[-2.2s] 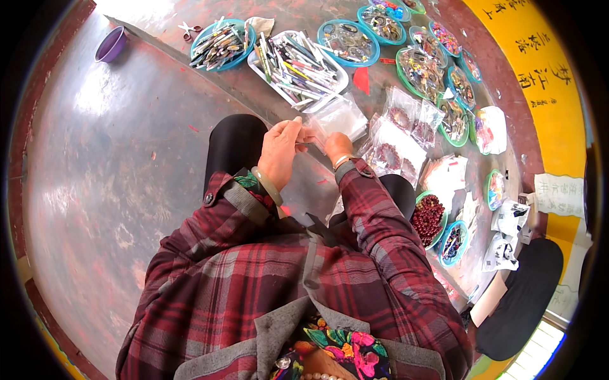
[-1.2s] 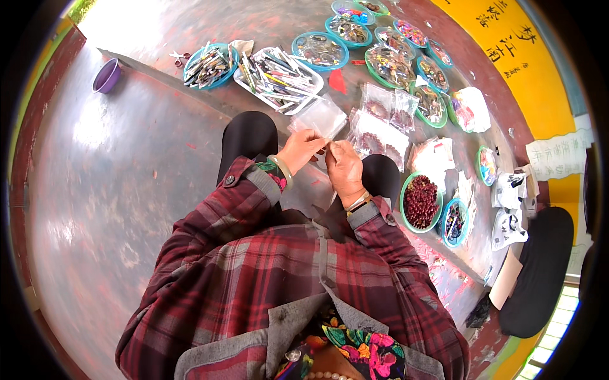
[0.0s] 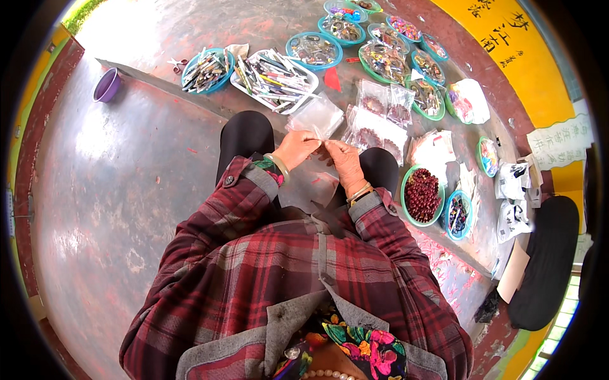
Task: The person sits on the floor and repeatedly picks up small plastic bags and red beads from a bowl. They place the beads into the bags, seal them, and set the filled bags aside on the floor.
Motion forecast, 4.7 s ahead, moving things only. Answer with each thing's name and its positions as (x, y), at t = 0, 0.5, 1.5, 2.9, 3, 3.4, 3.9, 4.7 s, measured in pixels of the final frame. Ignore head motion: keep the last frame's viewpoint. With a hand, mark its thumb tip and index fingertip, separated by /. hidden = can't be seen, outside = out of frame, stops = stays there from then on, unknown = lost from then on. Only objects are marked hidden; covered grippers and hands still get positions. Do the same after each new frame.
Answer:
small clear plastic bag: (322, 142) (326, 150) (314, 153) (316, 159) (313, 158) (315, 160) (318, 162) (324, 158)
left hand: (319, 141)/(320, 146) (319, 147)/(315, 154) (300, 149)/(309, 142) (299, 148)/(301, 145) (297, 148)/(300, 145) (302, 152)/(304, 149) (305, 154)/(308, 152) (313, 151)/(315, 150)
right hand: (327, 143)/(320, 145) (336, 139)/(336, 141) (326, 153)/(328, 148) (407, 155)/(407, 154) (416, 166)/(417, 166) (423, 183)/(430, 187) (435, 187)/(437, 189) (398, 145)/(398, 135)

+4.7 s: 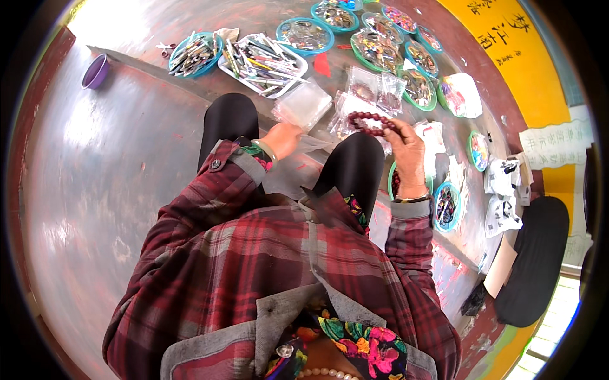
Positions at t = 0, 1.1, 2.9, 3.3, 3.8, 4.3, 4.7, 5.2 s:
small clear plastic bag: (310, 143) (309, 158) (313, 118) (309, 130) (309, 118) (313, 122) (351, 104) (355, 70)
dark red bead bracelet: (371, 123) (310, 152) (319, 133) (315, 146) (314, 135) (324, 136) (363, 116) (366, 81)
left hand: (299, 135)/(301, 134) (305, 148)/(308, 148) (308, 129)/(314, 125) (312, 131)/(320, 122) (306, 116)/(316, 108) (280, 95)/(289, 91) (278, 104)/(289, 105) (295, 109)/(307, 116)
right hand: (386, 132)/(387, 121) (321, 156)/(321, 152) (343, 134)/(334, 128) (330, 147)/(328, 130) (335, 138)/(329, 125) (339, 136)/(335, 132) (375, 113)/(371, 112) (374, 78)/(372, 78)

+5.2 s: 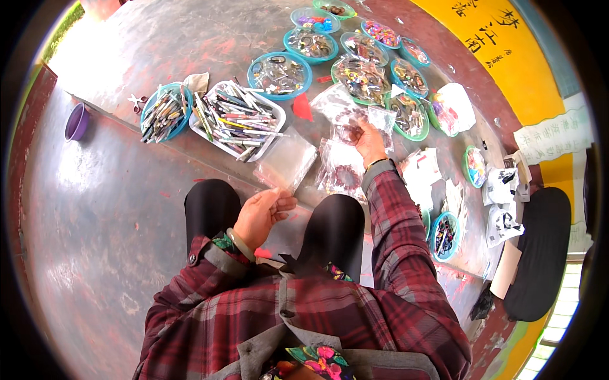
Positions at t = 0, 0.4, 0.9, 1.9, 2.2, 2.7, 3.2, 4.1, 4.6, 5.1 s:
small clear plastic bag: (340, 111) (350, 123) stops
small clear plastic bag: hidden hidden hidden (283, 164) (281, 168) (295, 193) (298, 194) (294, 202) (282, 207) (297, 212)
left hand: (275, 190)/(289, 194) (277, 191)/(289, 195) (289, 203)/(297, 212) (290, 231)/(282, 233) (290, 224)/(282, 225) (302, 200)/(295, 194) (291, 197)/(291, 198) (290, 198)/(289, 184) (271, 191)/(266, 175) (285, 206)/(291, 201)
right hand: (361, 120)/(359, 119) (360, 136)/(356, 135) (351, 138)/(347, 139) (283, 179)/(286, 182) (290, 166)/(291, 167) (301, 205)/(304, 204) (305, 202)/(303, 203) (305, 206)/(308, 202) (296, 217)/(297, 217) (313, 209)/(313, 200)

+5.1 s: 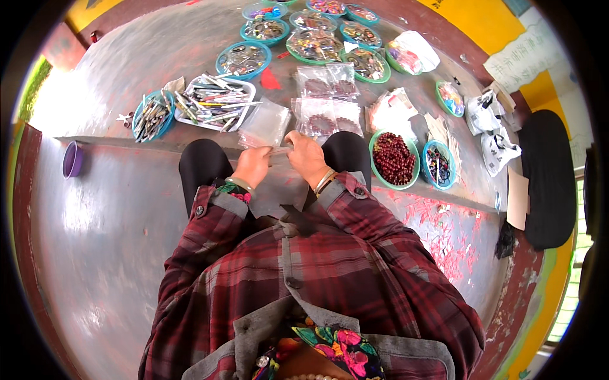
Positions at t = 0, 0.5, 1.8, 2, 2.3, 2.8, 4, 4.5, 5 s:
small clear plastic bag: (279, 155) (280, 158) (281, 159) (275, 161) (275, 158) (277, 161) (282, 159) (281, 160) (282, 171)
dark red bead bracelet: hidden hidden hidden hidden hidden hidden (326, 119) (297, 147) (285, 160)
right hand: (291, 147)/(290, 140) (297, 145)/(291, 141) (286, 175)/(287, 176) (281, 176)/(279, 171) (363, 131)/(360, 126) (391, 176)/(399, 179) (342, 124)/(341, 113) (309, 149)/(305, 141) (295, 157)/(290, 154)

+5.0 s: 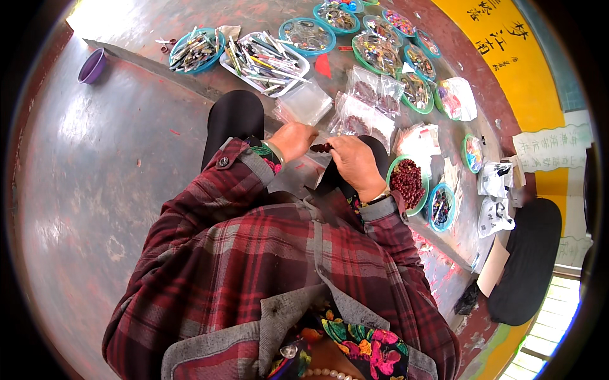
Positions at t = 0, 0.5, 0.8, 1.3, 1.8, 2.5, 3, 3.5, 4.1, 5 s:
small clear plastic bag: (315, 156) (322, 149) (324, 148) (314, 129) (320, 124) (324, 140) (321, 154) (308, 145) (369, 109) (380, 131)
dark red bead bracelet: (324, 147) (312, 147) (310, 150) (306, 157) (324, 146) (325, 157) (322, 163) (313, 151) (385, 116) (380, 137)
left hand: (312, 137)/(314, 135) (314, 139)/(316, 135) (313, 132)/(318, 136) (272, 79)/(317, 90) (307, 140)/(315, 133) (305, 131)/(317, 135) (313, 145)/(319, 142) (300, 132)/(309, 133) (296, 125)/(305, 135) (301, 133)/(310, 141)
right hand: (336, 149)/(332, 143) (340, 145)/(342, 132) (344, 160)/(347, 131) (330, 159)/(324, 144) (339, 145)/(333, 146) (348, 143)/(341, 142) (347, 142)/(340, 139) (318, 161)/(318, 145) (390, 115)/(387, 110) (378, 148)/(379, 141)

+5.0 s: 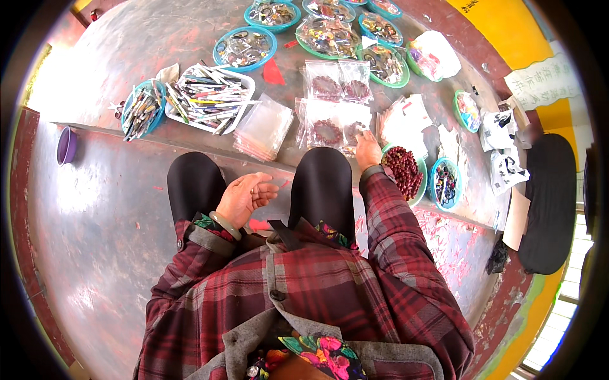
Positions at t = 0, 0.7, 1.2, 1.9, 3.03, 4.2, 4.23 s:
left hand: (255, 175)/(269, 178) (256, 177)/(268, 180) (257, 177)/(269, 181) (252, 172)/(256, 179) (242, 149)/(238, 151) (278, 147)/(279, 151) (280, 148)/(281, 153)
right hand: (359, 143)/(358, 134) (345, 135)/(351, 125) (342, 134)/(350, 122) (352, 203)/(353, 205) (288, 182)/(298, 182) (299, 179)/(306, 161) (299, 179)/(305, 163)

